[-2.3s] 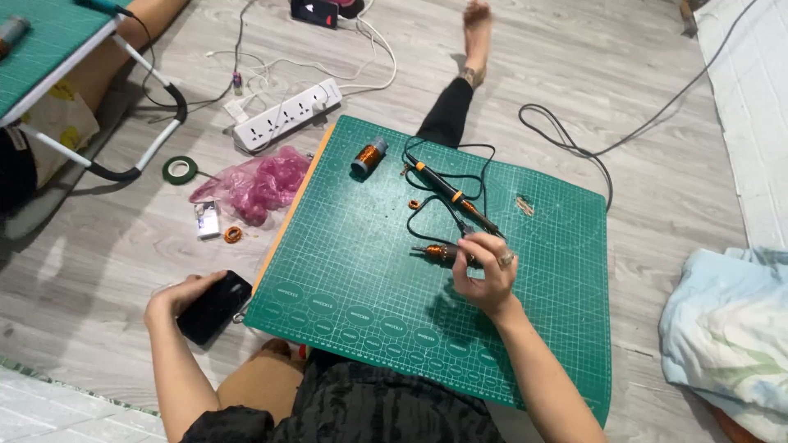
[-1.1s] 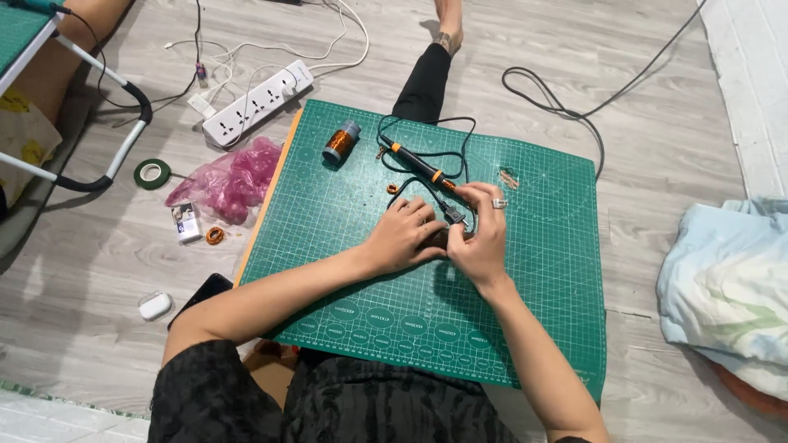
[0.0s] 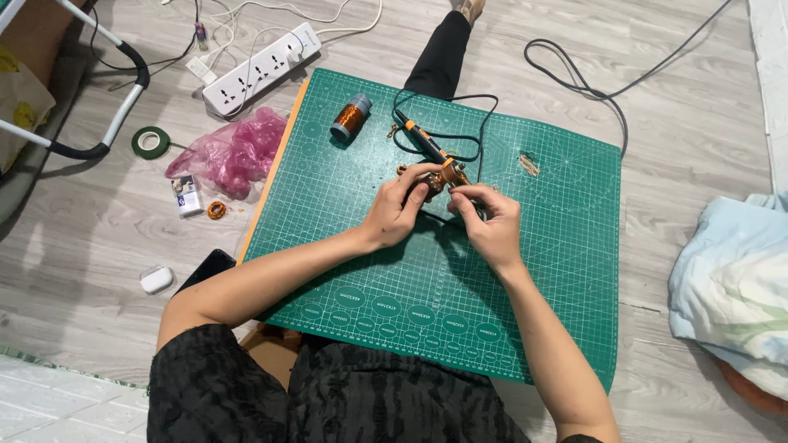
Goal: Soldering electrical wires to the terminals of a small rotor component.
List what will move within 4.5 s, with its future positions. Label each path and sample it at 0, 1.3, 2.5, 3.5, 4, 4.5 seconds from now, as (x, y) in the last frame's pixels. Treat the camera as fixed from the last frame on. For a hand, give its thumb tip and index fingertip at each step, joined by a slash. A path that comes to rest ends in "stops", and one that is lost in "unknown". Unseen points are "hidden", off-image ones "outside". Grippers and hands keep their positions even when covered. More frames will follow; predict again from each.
black and orange soldering iron: (443, 160) (443, 160) (443, 160) (443, 160) (451, 180) (445, 180)
small copper-wound rotor: (433, 180) (453, 224) (447, 222) (447, 236) (442, 223) (428, 181)
left hand: (423, 184)/(442, 167) (445, 227)/(462, 214) (447, 227)/(455, 211) (447, 243)/(457, 222) (450, 236)/(451, 224) (432, 188)/(433, 177)
right hand: (453, 195)/(448, 194) (464, 194)/(474, 198) (463, 193)/(472, 197) (451, 212)/(468, 214) (457, 210)/(473, 213) (453, 207)/(448, 205)

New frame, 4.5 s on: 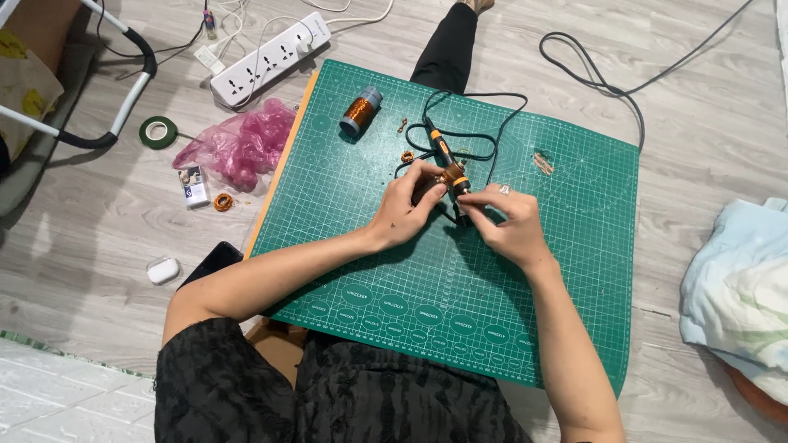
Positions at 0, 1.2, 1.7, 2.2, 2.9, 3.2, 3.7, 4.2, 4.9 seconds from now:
black and orange soldering iron: (458, 180) (442, 168) (441, 172) (451, 165) (456, 160) (452, 166) (473, 156) (460, 162) (468, 145)
small copper-wound rotor: (440, 180) (431, 192) (446, 239) (459, 268) (444, 245) (466, 282) (456, 271) (467, 297) (447, 279)
left hand: (443, 186)/(444, 174) (443, 195)/(440, 188) (465, 251)/(459, 232) (464, 262)/(463, 263) (448, 244)/(449, 234) (468, 281)/(470, 271) (462, 274)/(461, 262) (472, 301)/(477, 286) (452, 288)/(454, 268)
right hand: (464, 206)/(459, 204) (453, 217)/(448, 188) (447, 208)/(442, 201) (450, 198)/(447, 191) (458, 194)/(450, 184) (453, 197)/(446, 192) (473, 181)/(472, 175) (462, 197)/(455, 183) (495, 182)/(481, 159)

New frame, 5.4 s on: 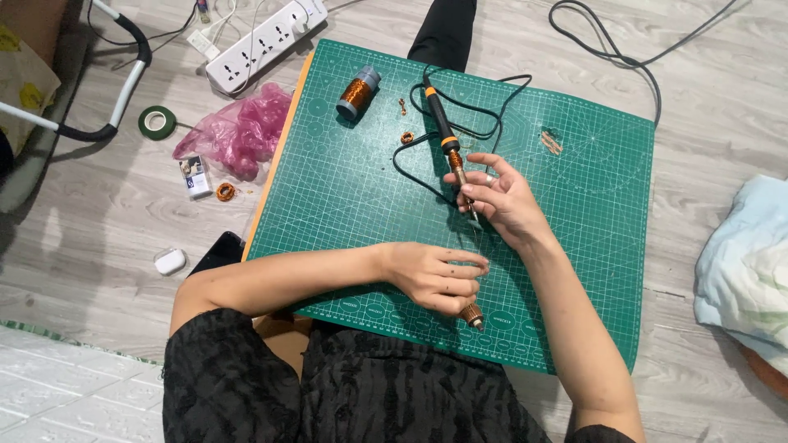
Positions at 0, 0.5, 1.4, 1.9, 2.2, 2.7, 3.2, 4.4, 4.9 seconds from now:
black and orange soldering iron: (449, 141) (531, 115) (544, 126) (555, 130) (573, 138) (563, 151) (569, 147) (592, 148) (581, 145)
small copper-wound rotor: (465, 310) (464, 299) (453, 200) (453, 219) (456, 221) (448, 204) (452, 231) (440, 230) (455, 257)
left hand: (469, 306)/(473, 297) (464, 297)/(467, 288) (468, 206)/(458, 195) (468, 225)/(460, 207) (470, 232)/(466, 209) (473, 214)/(472, 199) (476, 242)/(466, 231) (462, 235)/(456, 228) (465, 262)/(466, 251)
right hand: (467, 188)/(471, 155) (525, 153)/(517, 134) (527, 161)/(528, 141) (519, 154)/(533, 138) (539, 146)/(549, 137) (583, 143)/(549, 138) (589, 140)/(568, 135) (597, 138)/(594, 124) (611, 146)/(580, 133)

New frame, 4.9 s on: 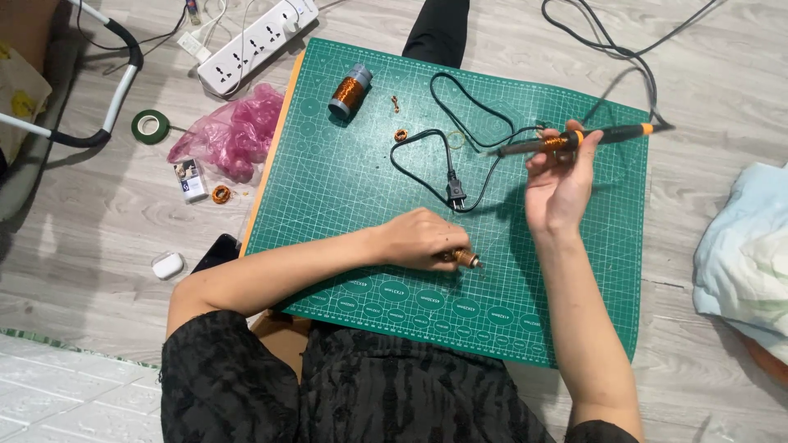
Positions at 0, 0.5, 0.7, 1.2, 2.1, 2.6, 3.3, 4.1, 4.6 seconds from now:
black and orange soldering iron: (576, 139) (563, 150) (574, 147) (578, 147) (573, 152) (579, 153) (582, 143) (573, 151) (541, 155)
small copper-wound rotor: (453, 255) (445, 203) (443, 204) (444, 205) (398, 163) (366, 145) (426, 203) (399, 168) (384, 145)
left hand: (463, 260)/(464, 248) (453, 211)/(453, 144) (452, 213)/(451, 204) (464, 214)/(445, 209) (430, 158)/(417, 177) (398, 139)/(384, 149) (433, 229)/(471, 186) (424, 175)/(415, 158) (416, 146)/(387, 77)
right hand: (606, 139)/(575, 127) (585, 135)/(553, 131) (593, 134)/(570, 122) (598, 139)/(578, 120) (599, 134)/(571, 131) (604, 137)/(579, 131) (605, 134)/(593, 120) (599, 135)/(571, 139) (551, 141)/(537, 137)

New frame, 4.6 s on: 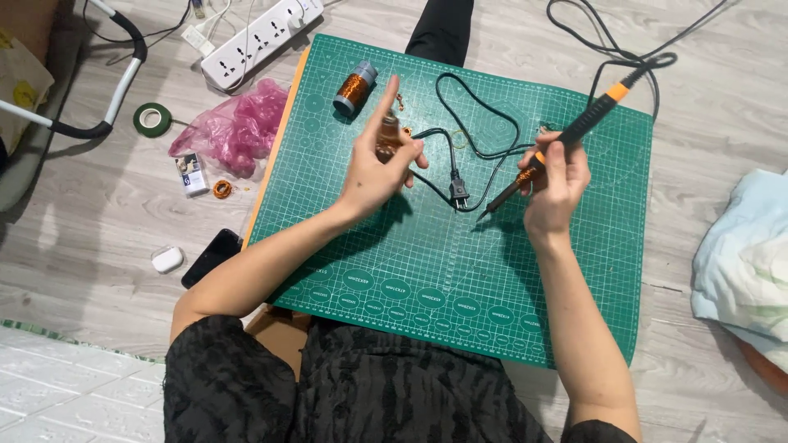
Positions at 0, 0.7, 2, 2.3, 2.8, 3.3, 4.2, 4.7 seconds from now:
black and orange soldering iron: (547, 155) (583, 154) (599, 146) (592, 145) (562, 156) (591, 139) (544, 153) (583, 154)
small copper-wound rotor: (388, 143) (398, 150) (420, 189) (416, 174) (378, 147) (425, 198) (389, 157) (413, 181)
left hand: (420, 145)/(392, 75) (414, 153)/(411, 141) (438, 200)/(431, 190) (426, 187)/(423, 175) (393, 115)/(385, 127) (444, 209)/(462, 169) (416, 143)/(418, 147) (442, 186)/(430, 197)
right hand: (557, 142)/(543, 138) (609, 141)/(584, 135) (622, 136)/(610, 133) (623, 141)/(595, 139) (567, 135)/(549, 139) (623, 139)/(606, 132) (562, 136)/(551, 132) (620, 140)/(593, 133)

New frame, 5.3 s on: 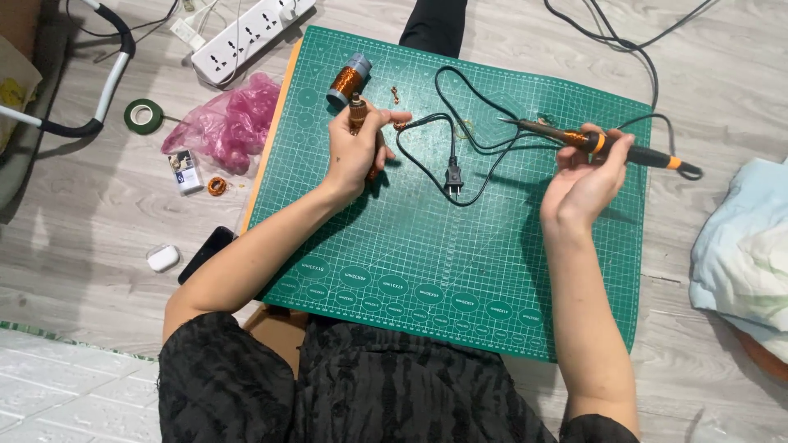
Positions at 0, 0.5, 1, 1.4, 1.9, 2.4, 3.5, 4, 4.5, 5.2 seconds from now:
black and orange soldering iron: (598, 144) (583, 145) (589, 156) (592, 160) (596, 148) (598, 141) (555, 149) (504, 171) (504, 187) (567, 143)
small copper-wound rotor: (361, 128) (373, 130) (356, 121) (351, 118) (346, 116) (353, 122) (408, 190) (430, 216) (427, 197) (413, 177)
left hand: (383, 112)/(376, 124) (402, 120)/(394, 141) (379, 96)/(375, 120) (371, 89)/(365, 115) (364, 95)/(359, 114) (375, 103)/(370, 120) (436, 214)/(449, 173) (461, 232)/(492, 223) (451, 201)/(454, 212) (439, 184)/(436, 194)
right hand: (637, 137)/(614, 132) (617, 129)/(598, 128) (628, 139)/(604, 135) (628, 141)/(610, 136) (634, 145)/(615, 137) (633, 139)/(613, 134) (594, 130)/(563, 129) (534, 150)/(507, 149) (527, 157)/(501, 162) (610, 134)/(581, 129)

